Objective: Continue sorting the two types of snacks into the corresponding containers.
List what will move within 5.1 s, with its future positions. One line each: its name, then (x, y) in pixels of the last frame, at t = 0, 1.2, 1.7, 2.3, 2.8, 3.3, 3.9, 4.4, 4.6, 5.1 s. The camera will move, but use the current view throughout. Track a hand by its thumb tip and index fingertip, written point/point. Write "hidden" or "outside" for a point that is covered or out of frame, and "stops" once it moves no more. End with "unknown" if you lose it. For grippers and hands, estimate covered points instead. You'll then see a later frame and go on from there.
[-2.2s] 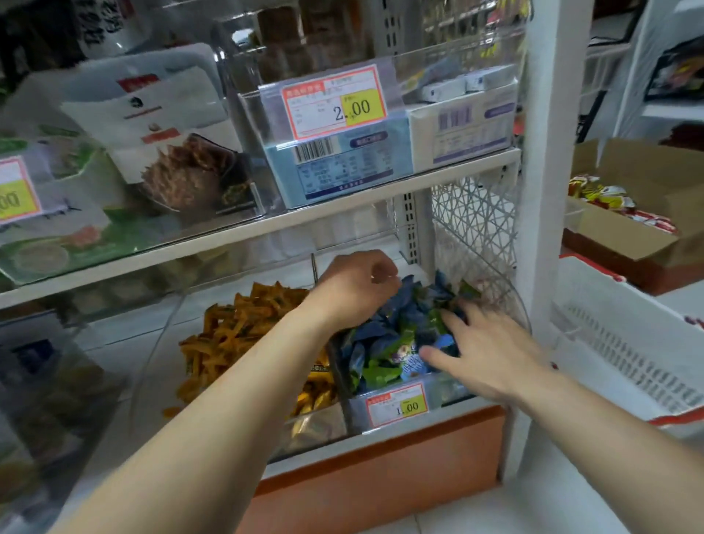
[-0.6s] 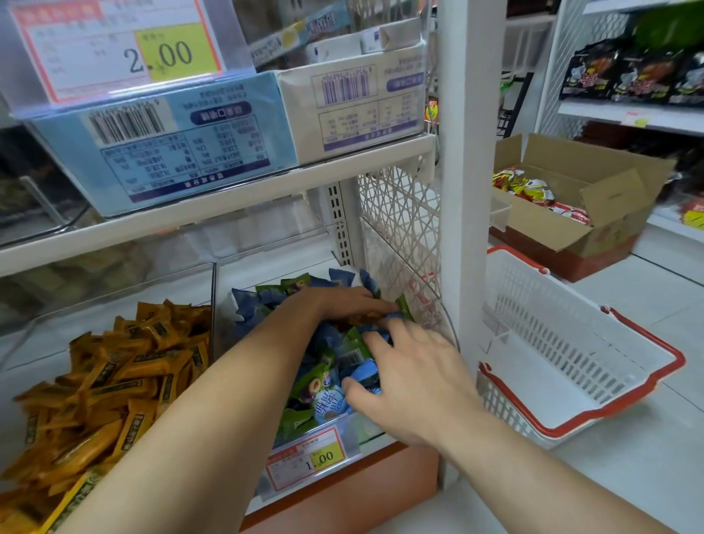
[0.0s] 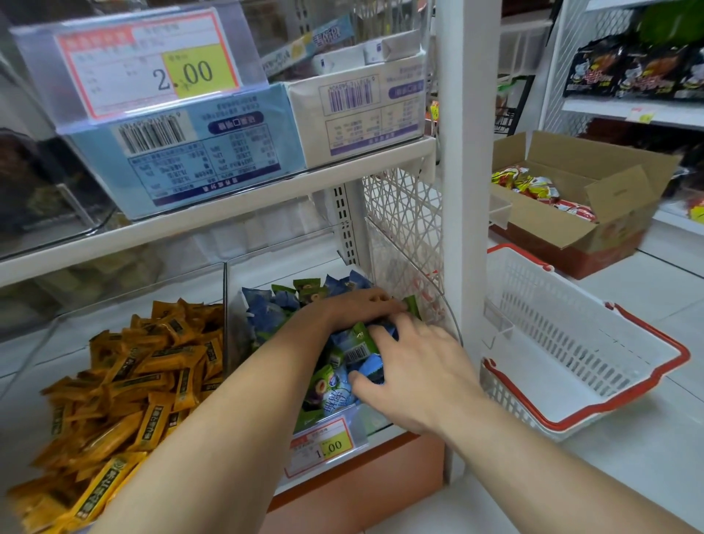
bunch of orange snack packets: hidden (317, 279) (283, 293) (182, 317) (134, 340) hidden hidden hidden hidden hidden
left hand: (412, 304)/(398, 313) (313, 252)/(308, 260) (275, 256)/(282, 266) (160, 286)/(165, 285) (81, 349)/(90, 327) (139, 429)/(134, 363) (130, 419)/(119, 358) (132, 383)/(123, 354) (251, 390)/(249, 351) (354, 346)/(350, 326)
right hand: (350, 369)/(372, 334) (295, 324)/(344, 254) (282, 295)/(288, 260) (159, 344)/(183, 295) (146, 353)/(165, 311) (143, 381)/(157, 333) (136, 392)/(151, 334) (248, 373)/(263, 335) (370, 355)/(376, 318) (364, 378)/(386, 366)

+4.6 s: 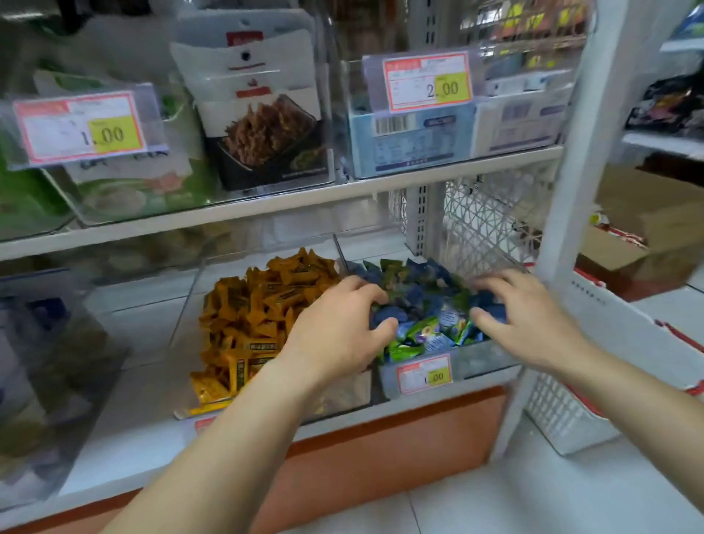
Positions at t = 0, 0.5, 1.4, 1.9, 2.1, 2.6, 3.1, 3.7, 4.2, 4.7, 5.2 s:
orange snack packet: hidden hidden hidden hidden hidden hidden (451, 259) (483, 281) (479, 301) (483, 294) (484, 273)
orange snack packet: hidden hidden hidden hidden hidden hidden hidden hidden hidden (438, 278) (472, 284)
left hand: (399, 315)/(388, 292) (449, 310)/(439, 297) (443, 304)/(438, 300) (450, 312)/(435, 291) (452, 317)/(447, 307) (447, 310)/(437, 309) (459, 259)/(451, 250) (415, 265)/(393, 267) (428, 314)/(427, 303) (435, 264)/(436, 263) (455, 263)/(457, 268)
right hand: (471, 313)/(473, 288) (467, 329)/(473, 330) (472, 325)/(468, 323) (472, 325)/(466, 321) (473, 324)/(465, 321) (473, 326)/(468, 317) (472, 298)/(475, 260) (494, 284)/(487, 274) (488, 297)/(480, 290) (494, 293)/(488, 281) (487, 275)/(488, 265)

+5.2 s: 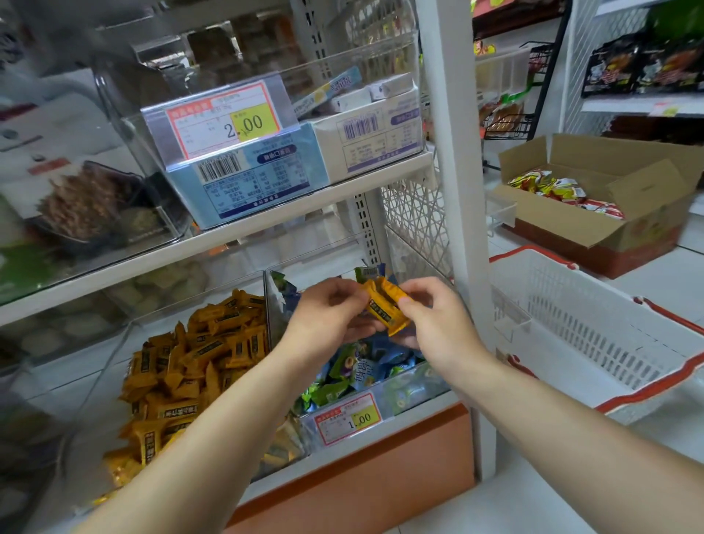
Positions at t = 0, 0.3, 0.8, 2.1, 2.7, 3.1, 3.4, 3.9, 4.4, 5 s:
orange snack packet: (395, 295) (416, 287) (410, 303) (406, 305) (367, 306) (206, 324) hidden hidden hidden hidden
orange snack packet: (383, 309) (410, 299) (410, 316) (399, 319) (357, 319) (202, 343) hidden hidden hidden hidden
pair of orange snack packets: hidden hidden hidden (334, 291) (307, 320) (171, 331) (157, 354) hidden hidden hidden
left hand: (362, 290)/(365, 295) (358, 278)/(366, 277) (390, 326)/(381, 332) (332, 283)/(333, 288) (302, 313)/(304, 316) (185, 330)/(190, 333) (163, 370)/(158, 341) (291, 365)/(297, 345) (388, 367)/(385, 345) (357, 320)/(354, 298)
right hand: (400, 296)/(396, 286) (400, 298)/(412, 278) (402, 317)/(408, 293) (397, 312)/(396, 299) (360, 310)/(362, 300) (202, 334)/(208, 318) (184, 333)/(196, 305) (398, 319)/(388, 303) (383, 372)/(387, 350) (409, 385)/(394, 347)

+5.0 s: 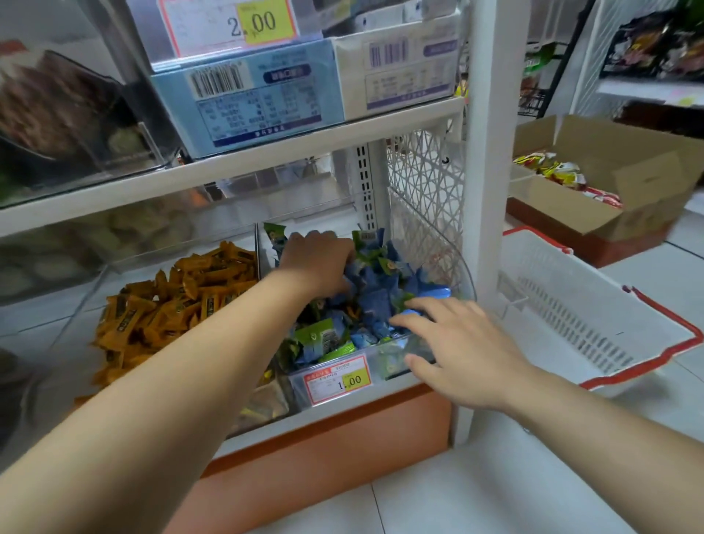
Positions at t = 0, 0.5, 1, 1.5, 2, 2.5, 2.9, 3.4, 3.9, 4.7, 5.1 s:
orange snack packet: hidden hidden hidden (350, 286) (365, 274) (398, 264) (402, 275) (400, 271) (361, 272) hidden hidden
left hand: (352, 284)/(350, 260) (362, 316)/(363, 293) (385, 322)/(370, 299) (370, 290)/(363, 280) (363, 240)/(368, 248) (349, 281)/(344, 288) (392, 305)/(385, 309) (371, 314)/(372, 286) (358, 241)/(359, 244) (372, 281)/(371, 275) (397, 313)/(376, 298)
right hand: (403, 352)/(390, 313) (404, 351)/(388, 311) (403, 350)/(386, 308) (402, 347)/(386, 303) (346, 306)/(362, 254) (404, 264)/(404, 267) (407, 272)/(409, 284) (406, 268)/(400, 258) (375, 266)/(380, 266) (380, 315)/(394, 305) (386, 314)/(404, 312)

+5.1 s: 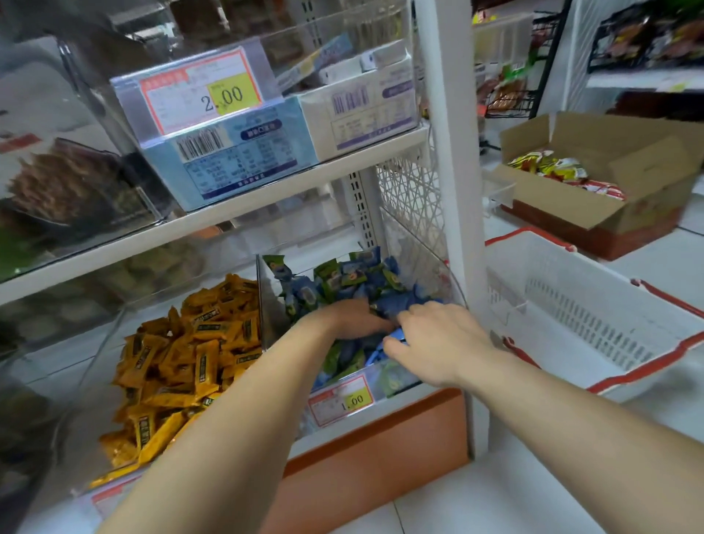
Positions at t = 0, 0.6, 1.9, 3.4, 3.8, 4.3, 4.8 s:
left hand: (397, 329)/(377, 315) (396, 332)/(406, 325) (317, 291)/(311, 285) (386, 320)/(385, 279) (387, 340)/(390, 314) (418, 336)/(397, 318) (382, 256)/(376, 274)
right hand: (383, 332)/(402, 328) (386, 331)/(405, 327) (330, 302)/(324, 294) (438, 372)/(417, 336) (434, 367)/(415, 333) (428, 363)/(412, 333) (402, 327)/(391, 294)

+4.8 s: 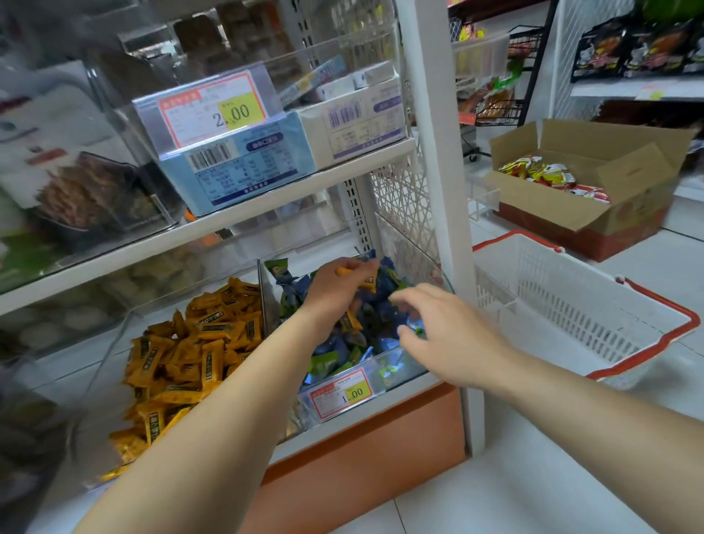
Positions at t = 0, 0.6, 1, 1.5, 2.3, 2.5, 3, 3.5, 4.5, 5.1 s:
orange snack packet: (361, 277) (300, 293) (214, 316) hidden hidden hidden hidden hidden hidden hidden
left hand: (377, 258)/(372, 275) (325, 291)/(323, 281) (239, 324)/(227, 299) (396, 306)/(395, 305) (357, 310)/(348, 297) (395, 296)/(398, 291) (415, 336)/(424, 323) (373, 289)/(369, 288) (365, 318)/(367, 313) (411, 350)/(406, 339)
right hand: (397, 323)/(387, 293) (307, 324)/(314, 293) (314, 334)/(311, 308) (408, 353)/(406, 341) (420, 369)/(403, 338) (420, 368)/(403, 339) (423, 367)/(405, 339) (407, 342)/(395, 309) (433, 301)/(440, 308) (434, 315)/(468, 281)

